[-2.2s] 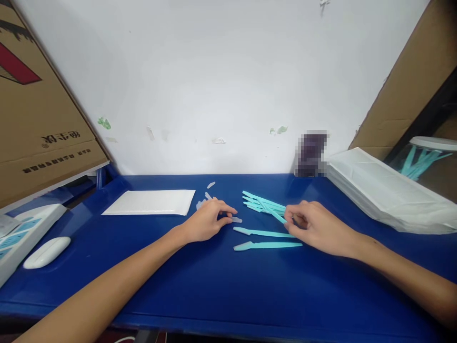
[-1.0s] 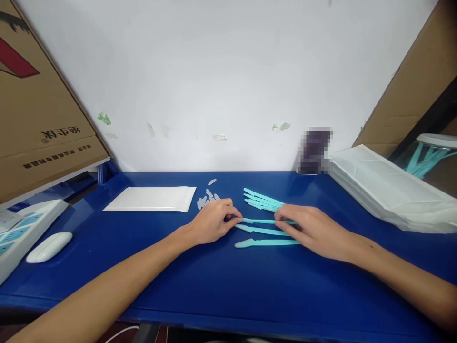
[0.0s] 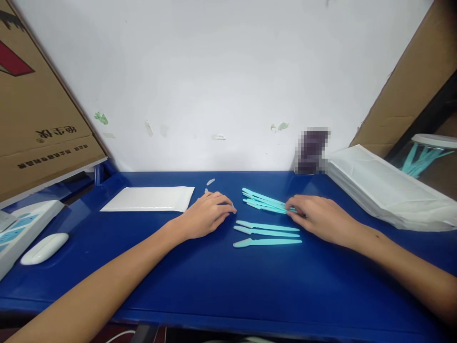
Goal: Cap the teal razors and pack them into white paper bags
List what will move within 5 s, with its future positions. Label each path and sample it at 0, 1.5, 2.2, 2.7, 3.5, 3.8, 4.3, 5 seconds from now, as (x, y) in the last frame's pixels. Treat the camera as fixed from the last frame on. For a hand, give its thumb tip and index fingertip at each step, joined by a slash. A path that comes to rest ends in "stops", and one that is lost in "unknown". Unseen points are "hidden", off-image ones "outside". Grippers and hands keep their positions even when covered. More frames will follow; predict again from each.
teal razor: (275, 207) (265, 208) (266, 216) (267, 223) stops
teal razor: hidden hidden hidden hidden hidden (273, 209) (273, 210) (263, 213)
translucent razor cap: (233, 211) (234, 213) (241, 215) (244, 221) stops
translucent razor cap: hidden hidden hidden hidden (211, 208) (226, 214) (231, 208) (238, 213)
left hand: (228, 213)/(236, 213) (231, 212)/(233, 214) (236, 215)/(239, 216) (236, 217)/(244, 218) (208, 210)/(215, 210) (226, 220)/(227, 215) (226, 211)/(229, 213) (235, 212)/(238, 214)
right hand: (289, 212)/(287, 214) (293, 205)/(284, 205) (282, 216)/(275, 217) unknown

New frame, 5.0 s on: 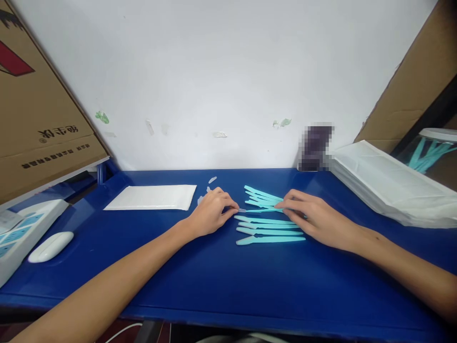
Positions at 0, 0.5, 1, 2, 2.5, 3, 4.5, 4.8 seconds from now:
teal razor: (266, 211) (266, 214) (268, 215) (271, 223) stops
translucent razor cap: (240, 211) (243, 213) (245, 216) stops
translucent razor cap: hidden hidden hidden hidden (201, 202) (204, 201) (232, 211) (234, 207)
left hand: (238, 210)/(240, 212) (240, 212)/(247, 213) (241, 216)/(248, 217) (211, 197)/(212, 196) (201, 200)/(199, 204) (204, 203)/(210, 202) (237, 209)/(235, 205) (237, 211)/(234, 209)
right hand: (286, 212)/(275, 212) (279, 214)/(266, 214) (287, 207)/(278, 208) (285, 208)/(279, 205) (285, 214)/(285, 215) (290, 219)/(293, 221) (291, 221)/(297, 224) (291, 219)/(297, 223)

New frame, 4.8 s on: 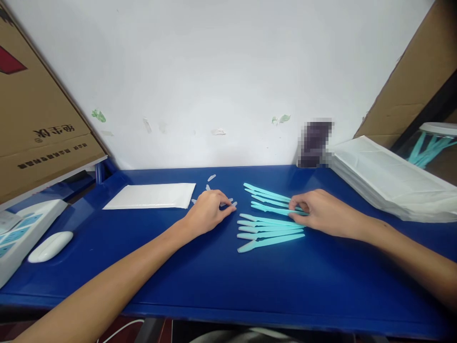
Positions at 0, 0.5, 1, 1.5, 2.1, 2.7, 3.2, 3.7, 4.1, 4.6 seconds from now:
teal razor: (279, 211) (279, 214) (277, 202) (274, 199) (277, 201) (272, 204) (266, 204) stops
translucent razor cap: (233, 205) (235, 205) (235, 204) (236, 206) (236, 205) (240, 207) (242, 208) stops
left hand: (236, 208)/(234, 207) (234, 208)/(234, 209) (231, 208)/(234, 208) (236, 210)/(238, 202) (231, 205)/(236, 203) (236, 206)/(241, 206) (239, 207)/(243, 204) (242, 211)/(243, 211) stops
right hand: (290, 216)/(296, 219) (290, 218)/(296, 222) (289, 203)/(290, 203) (287, 201)/(278, 200) (288, 203)/(277, 199) (283, 205)/(275, 204) (278, 204)/(272, 209) (279, 198)/(274, 205) (291, 199)/(282, 198) (289, 211)/(279, 210)

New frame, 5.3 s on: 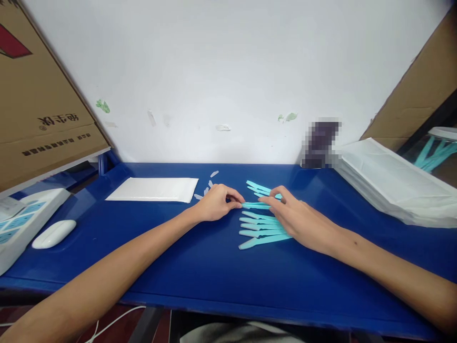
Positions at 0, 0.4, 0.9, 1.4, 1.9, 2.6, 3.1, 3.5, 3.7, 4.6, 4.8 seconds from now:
teal razor: hidden hidden hidden hidden (278, 200) (277, 199) (277, 201) (278, 199) (278, 192) (286, 171) (285, 175)
translucent razor cap: hidden hidden hidden (199, 197) (202, 199) (207, 201) (207, 201) (221, 203) (223, 202) (221, 192) (220, 192)
left hand: (241, 205)/(246, 205) (240, 206)/(245, 206) (242, 207)/(245, 207) (245, 210)/(251, 211) (211, 186)/(209, 188) (204, 203)/(202, 201) (207, 201)/(209, 195) (222, 205)/(221, 203) (224, 204)/(222, 203) (221, 193)/(216, 195) (221, 194)/(222, 194)
right hand: (276, 213)/(262, 205) (295, 207)/(291, 207) (292, 205)/(279, 198) (297, 205)/(304, 216) (294, 204)/(291, 200) (287, 199)/(288, 201) (289, 203)/(290, 205) (292, 206)/(296, 210) (292, 200)/(296, 203) (298, 184)/(297, 186) (296, 186)/(295, 187)

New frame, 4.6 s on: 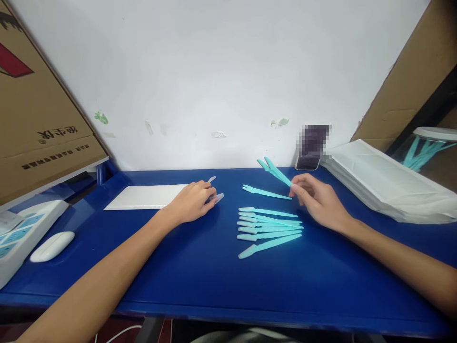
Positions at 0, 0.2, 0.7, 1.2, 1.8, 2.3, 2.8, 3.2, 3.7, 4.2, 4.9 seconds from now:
teal razor: (280, 175) (278, 178) (275, 183) (273, 185) (271, 194) (270, 194) (271, 199) (270, 199) (264, 200) (261, 204) (263, 199)
translucent razor cap: (218, 197) (217, 197) (217, 198) (218, 199) (222, 204) (221, 205) (224, 204) (229, 204) (231, 205) (236, 204) (241, 197)
left hand: (218, 199)/(213, 201) (218, 199)/(219, 200) (215, 187)/(221, 180) (215, 198)/(227, 195) (226, 203)/(217, 202) (222, 201)/(220, 203) (223, 205)/(223, 206) (227, 206)/(228, 204) (232, 205)/(233, 202) (235, 205)/(234, 200) (240, 195)/(236, 195)
right hand: (291, 187)/(291, 189) (289, 189)/(289, 190) (288, 190)/(287, 192) (287, 192)/(287, 195) (285, 197)/(285, 201) (285, 198)/(285, 201) (285, 202)/(282, 203) (282, 200)/(277, 201) (278, 204)/(271, 201) (274, 206)/(262, 202) (275, 200)/(263, 196)

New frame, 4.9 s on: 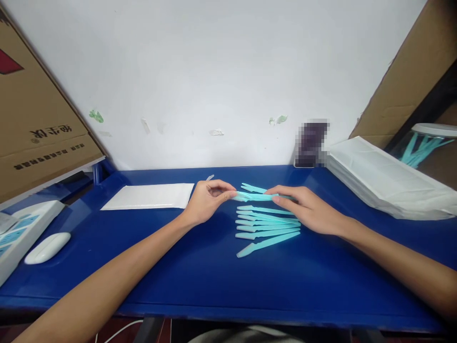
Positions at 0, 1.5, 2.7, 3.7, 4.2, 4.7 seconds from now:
teal razor: (262, 197) (264, 205) (273, 219) stops
teal razor: (265, 191) (265, 191) (265, 191) (269, 193) (274, 195) (274, 193)
translucent razor cap: (239, 196) (244, 203) (245, 213) stops
translucent razor cap: hidden (207, 189) (207, 189) (224, 196) (228, 202) (225, 200)
left hand: (238, 194)/(235, 193) (239, 200)/(228, 219) (203, 188)/(207, 186) (225, 199)/(225, 200) (227, 203)/(232, 203) (219, 188)/(229, 185)
right hand: (274, 199)/(262, 195) (277, 211)/(269, 220) (282, 203)/(278, 199) (282, 196)/(280, 197) (289, 204)/(295, 208) (285, 200)/(289, 201)

